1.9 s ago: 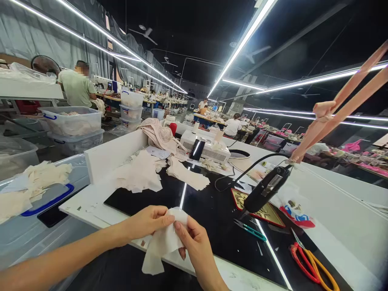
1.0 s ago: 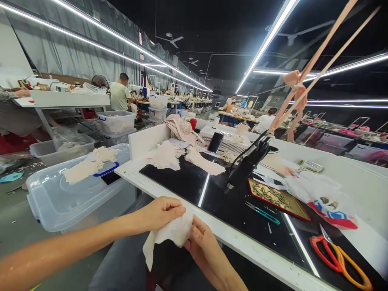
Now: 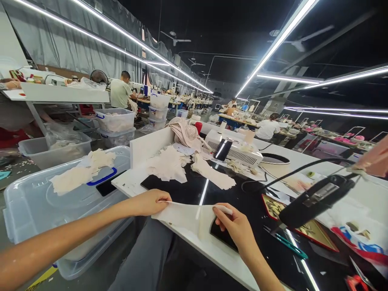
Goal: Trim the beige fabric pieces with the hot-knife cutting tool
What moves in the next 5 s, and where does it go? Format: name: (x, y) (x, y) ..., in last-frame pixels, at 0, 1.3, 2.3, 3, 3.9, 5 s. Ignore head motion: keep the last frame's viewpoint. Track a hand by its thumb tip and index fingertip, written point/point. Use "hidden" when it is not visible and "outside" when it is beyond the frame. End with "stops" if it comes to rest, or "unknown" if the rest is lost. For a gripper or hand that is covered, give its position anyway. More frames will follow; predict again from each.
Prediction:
beige fabric piece: (188, 217) (189, 194) (181, 188) (187, 194) stops
black hot-knife cutter: (314, 202) (282, 175) (264, 178) (249, 174) (243, 174) (238, 174)
left hand: (168, 206)/(169, 211) (198, 213)/(203, 212) (203, 212)/(205, 219) (205, 218)/(205, 221) (207, 218)/(207, 218) (205, 221)/(209, 222)
right hand: (213, 207)/(213, 211) (293, 192)/(326, 177) (232, 178)/(247, 176) (241, 185)/(258, 177) (235, 188)/(254, 179) (236, 187)/(254, 179)

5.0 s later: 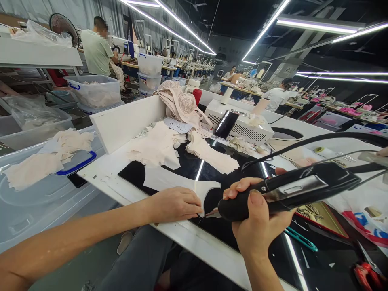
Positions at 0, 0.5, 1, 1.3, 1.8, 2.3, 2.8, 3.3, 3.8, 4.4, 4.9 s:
beige fabric piece: (177, 182) (177, 182) (177, 182) (177, 182) (176, 183) (175, 187) (164, 182) (161, 181) stops
black hot-knife cutter: (285, 192) (290, 192) (286, 189) (286, 189) (280, 187) (311, 193) (297, 179) (293, 178) (289, 176) (288, 174) (296, 177)
left hand: (199, 216)/(203, 215) (199, 215)/(203, 216) (199, 215)/(202, 215) (199, 215)/(202, 215) (200, 215)/(202, 215) (191, 230)/(198, 222) (213, 212)/(219, 208) (207, 211)/(215, 205) (209, 210)/(217, 205) (208, 207)/(216, 203) (208, 207)/(216, 203)
right hand: (248, 186)/(277, 172) (253, 185)/(283, 171) (250, 182)/(279, 170) (248, 182)/(277, 170) (246, 181)/(275, 166) (268, 184)/(297, 169) (272, 170)/(291, 169) (267, 171)/(283, 173) (263, 169)/(280, 171) (264, 169)/(284, 163) (269, 170)/(286, 170)

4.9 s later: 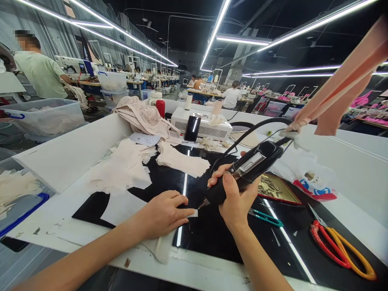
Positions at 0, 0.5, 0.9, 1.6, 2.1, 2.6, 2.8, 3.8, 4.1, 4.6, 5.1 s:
beige fabric piece: (130, 207) (131, 208) (131, 207) (133, 207) (133, 210) (134, 210) (133, 210) (134, 210) (133, 210) (133, 209) (138, 212)
black hot-knife cutter: (242, 172) (241, 172) (245, 177) (244, 180) (244, 181) (233, 174) (229, 174) (236, 178) (231, 180) (238, 179) (246, 190)
left hand: (187, 220)/(195, 213) (186, 219)/(194, 213) (187, 220)/(194, 214) (180, 213)/(189, 217) (174, 216)/(185, 219) (175, 218)/(185, 219) (177, 218)/(186, 219) (175, 218)/(186, 218) (178, 218)/(188, 216) (174, 217)/(186, 216) (160, 228)/(175, 228)
right hand: (222, 171)/(236, 168) (220, 172)/(235, 166) (221, 175)/(236, 163) (220, 181)/(239, 163) (220, 181)/(241, 162) (212, 173)/(233, 156) (208, 172)/(227, 156) (214, 177)/(235, 158) (209, 178)/(230, 160) (214, 178)/(236, 160) (217, 186)/(244, 167)

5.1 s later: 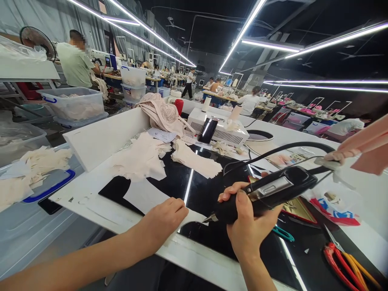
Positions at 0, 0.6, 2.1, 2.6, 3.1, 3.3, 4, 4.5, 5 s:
beige fabric piece: (152, 199) (161, 199) (164, 200) (163, 200) (162, 199) (162, 199) (174, 207) (182, 206) (179, 210)
black hot-knife cutter: (266, 194) (268, 203) (243, 181) (245, 182) (239, 178) (235, 177) (254, 180) (268, 198) (262, 198)
left hand: (170, 217)/(184, 220) (181, 220)/(187, 217) (189, 259)/(194, 224) (185, 253)/(190, 224) (186, 257)/(191, 225) (186, 258)/(191, 225) (163, 210)/(172, 210) (176, 226)/(173, 221) (177, 224)/(169, 229)
right hand: (235, 186)/(265, 172) (234, 195)/(263, 184) (219, 177)/(241, 164) (219, 179)/(244, 165) (214, 174)/(240, 160) (212, 172)/(238, 159) (229, 177)/(250, 167) (238, 192)/(260, 178) (231, 193)/(256, 176)

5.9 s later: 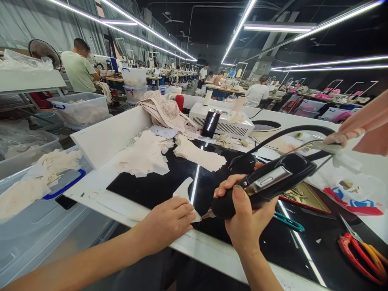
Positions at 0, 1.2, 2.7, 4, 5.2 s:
beige fabric piece: (182, 196) (183, 197) (185, 203) (186, 205) (173, 218)
black hot-knife cutter: (263, 184) (255, 177) (250, 176) (252, 174) (239, 168)
left hand: (194, 224)/(196, 218) (188, 228)/(195, 219) (187, 233)/(191, 211) (184, 235)/(192, 212) (183, 197)/(190, 195)
right hand: (231, 182)/(255, 166) (226, 174)/(250, 159) (220, 173)/(245, 156) (221, 171)/(245, 158) (213, 167)/(236, 151)

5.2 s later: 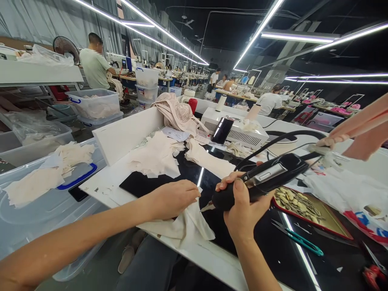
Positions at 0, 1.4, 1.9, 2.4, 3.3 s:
black hot-knife cutter: (259, 180) (263, 179) (256, 174) (247, 169) (310, 180)
left hand: (194, 202)/(201, 201) (180, 202)/(196, 211) (181, 202)/(196, 211) (181, 201)/(197, 211) (202, 209)/(201, 212)
right hand: (233, 176)/(259, 162) (235, 174)/(259, 162) (228, 168)/(255, 157) (225, 164)/(242, 162) (233, 208)/(238, 195)

